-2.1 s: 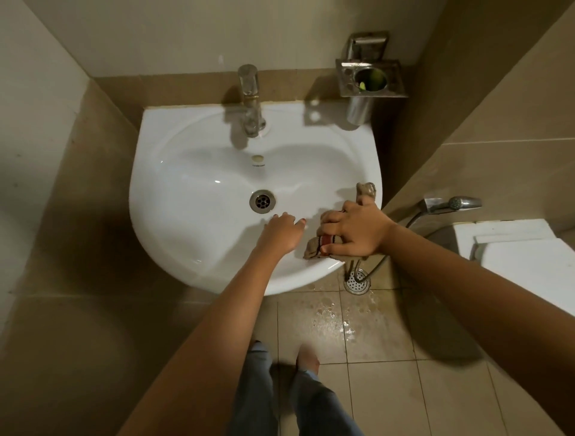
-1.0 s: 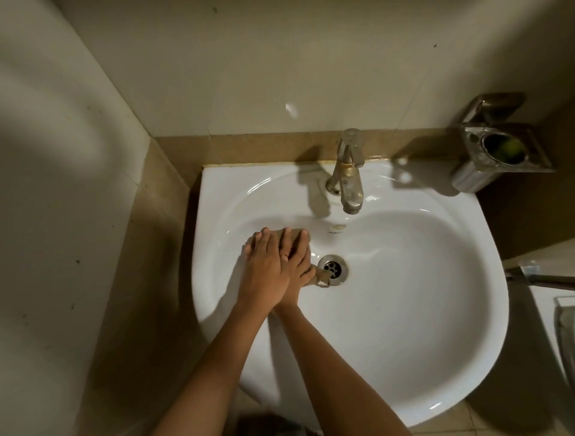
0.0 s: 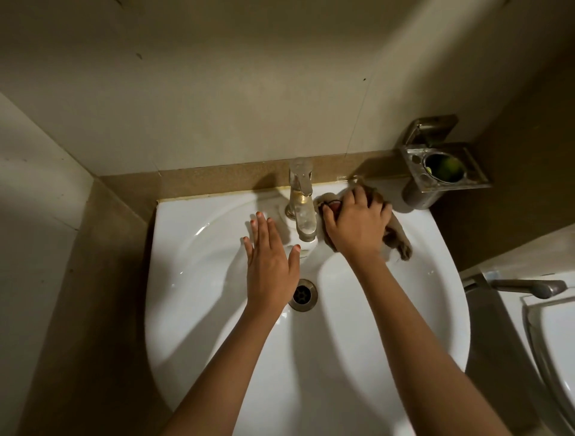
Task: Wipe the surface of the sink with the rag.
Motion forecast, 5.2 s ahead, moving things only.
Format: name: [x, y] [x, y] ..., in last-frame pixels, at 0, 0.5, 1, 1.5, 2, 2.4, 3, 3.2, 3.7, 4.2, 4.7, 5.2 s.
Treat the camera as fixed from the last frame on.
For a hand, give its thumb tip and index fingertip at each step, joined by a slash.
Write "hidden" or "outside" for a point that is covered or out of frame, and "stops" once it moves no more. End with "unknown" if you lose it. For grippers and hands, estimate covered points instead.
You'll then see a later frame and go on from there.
brown rag with red stripe: [364, 216] [339, 222] [270, 238] [234, 221] [177, 242] [232, 219] [178, 283] [178, 324] [217, 390] [230, 294] [312, 289] [265, 334]
left hand: [295, 242]/[267, 214] [287, 241]/[264, 215] [234, 232]/[218, 208] [154, 238]/[154, 234] [139, 248]/[152, 239] [136, 245]/[149, 238] [134, 248]/[144, 260] [136, 290]/[127, 295] [162, 326]/[118, 328] [216, 276]/[175, 254] [275, 293]/[240, 269] [242, 315]/[205, 292]
right hand: [326, 203]/[349, 188] [308, 230]/[328, 197] [245, 241]/[275, 221] [206, 222]/[235, 193] [147, 255]/[156, 214] [206, 225]/[228, 192] [142, 314]/[157, 270] [142, 359]/[153, 306] [172, 405]/[177, 345] [203, 307]/[220, 270] [291, 302]/[306, 282] [234, 352]/[241, 311]

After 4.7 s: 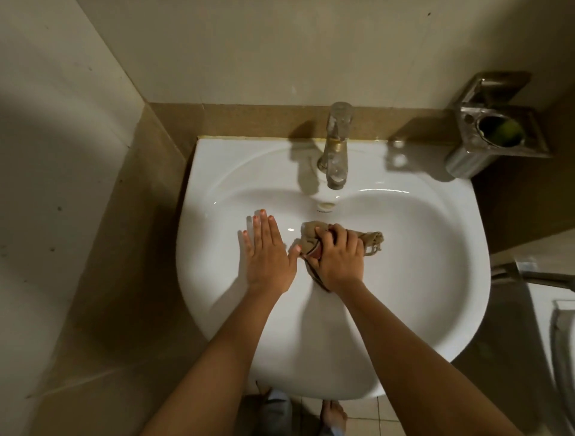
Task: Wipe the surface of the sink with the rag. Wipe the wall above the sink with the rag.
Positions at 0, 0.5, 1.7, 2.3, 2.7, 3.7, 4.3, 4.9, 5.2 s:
brown rag with red stripe: [331, 246] [279, 276] [290, 340] [390, 360] [466, 293] [254, 164] outside [206, 105] outside
left hand: [295, 241]/[265, 213] [261, 253]/[231, 227] [284, 285]/[248, 264] [376, 304]/[333, 288] [447, 275]/[393, 258] [173, 104]/[120, 78] outside [176, 97]/[139, 66] [157, 5]/outside
right hand: [309, 255]/[326, 239] [249, 285]/[261, 253] [253, 332]/[265, 302] [351, 377]/[354, 331] [438, 309]/[429, 271] [242, 169]/[226, 157] outside [204, 142]/[176, 122] [188, 57]/[160, 37]

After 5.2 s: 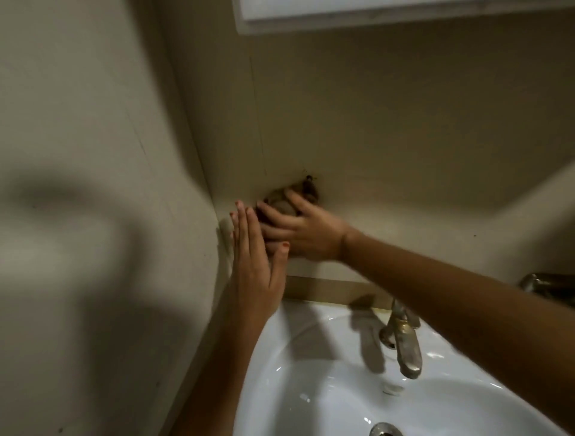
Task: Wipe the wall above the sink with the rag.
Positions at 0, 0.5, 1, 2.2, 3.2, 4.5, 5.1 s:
brown rag with red stripe: [286, 205] [332, 114] [329, 278] [240, 137] [356, 95] [348, 273] [461, 149]
left hand: [283, 237]/[247, 207] [294, 191]/[245, 156] [310, 279]/[275, 249] [235, 199]/[193, 174] [341, 126]/[292, 85] [356, 229]/[321, 191] [420, 128]/[403, 75]
right hand: [281, 250]/[263, 235] [310, 161]/[293, 133] [327, 310]/[303, 297] [226, 166]/[204, 139] [312, 126]/[300, 88] [360, 300]/[345, 290] [393, 183]/[414, 134]

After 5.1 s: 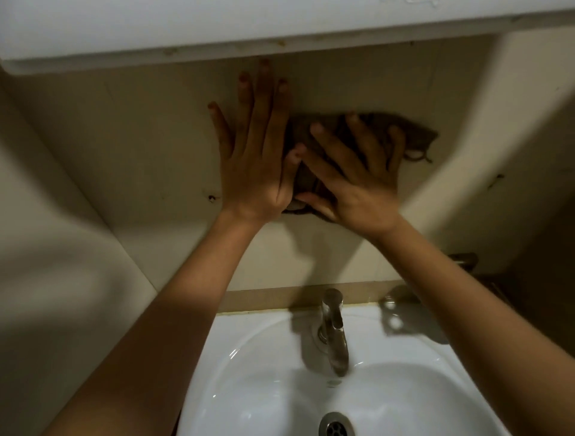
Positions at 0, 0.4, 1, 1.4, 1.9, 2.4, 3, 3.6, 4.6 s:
brown rag with red stripe: [350, 157] [353, 259] [405, 189] [372, 281] [428, 114] [556, 84] [520, 194] [443, 88] [178, 208]
left hand: [304, 142]/[280, 87] [323, 221]/[327, 178] [349, 180]/[338, 114] [353, 205]/[345, 151] [406, 154]/[364, 85] [479, 166]/[449, 94] [478, 179]/[452, 110] [361, 146]/[301, 87] [180, 241]/[125, 206]
right hand: [297, 194]/[303, 147] [323, 271]/[312, 252] [365, 210]/[397, 173] [343, 290]/[356, 265] [362, 127]/[380, 80] [525, 77]/outside [476, 188]/[518, 150] [388, 78]/[436, 34] [159, 255]/[140, 223]

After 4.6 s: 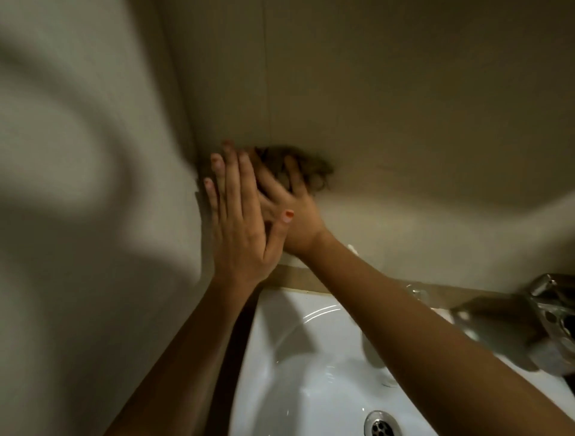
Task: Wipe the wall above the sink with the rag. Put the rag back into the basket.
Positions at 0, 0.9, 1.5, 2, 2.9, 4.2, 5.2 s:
brown rag with red stripe: [274, 171] [388, 261] [514, 88] [461, 294] outside [448, 208] hidden
left hand: [288, 203]/[239, 158] [344, 244]/[305, 197] [441, 205]/[379, 147] [468, 268]/[463, 208] outside [446, 237]/[380, 219] unknown
right hand: [248, 216]/[236, 180] [365, 299]/[342, 284] [428, 132]/[454, 73] [424, 299]/[428, 271] [542, 219]/outside [433, 221]/[449, 155] unknown

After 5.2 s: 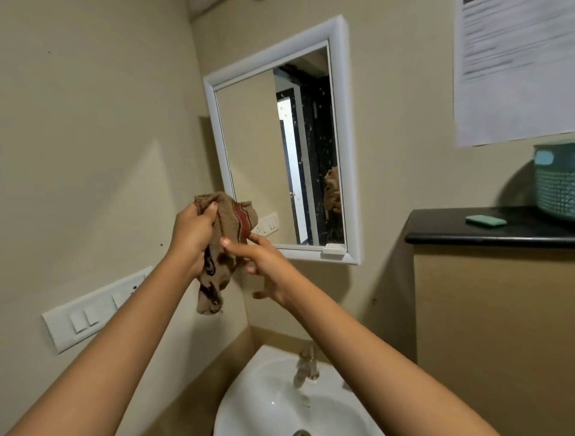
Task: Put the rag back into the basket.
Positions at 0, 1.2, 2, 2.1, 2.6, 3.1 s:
brown rag with red stripe: [225, 241] [193, 235] [558, 96] outside outside hidden
left hand: [213, 202]/[221, 199] [95, 168]/[127, 180] [459, 103]/[433, 83] [514, 81]/[484, 60] [568, 114]/outside outside/[566, 121]
right hand: [224, 240]/[239, 236] [228, 241]/[227, 231] outside outside outside outside

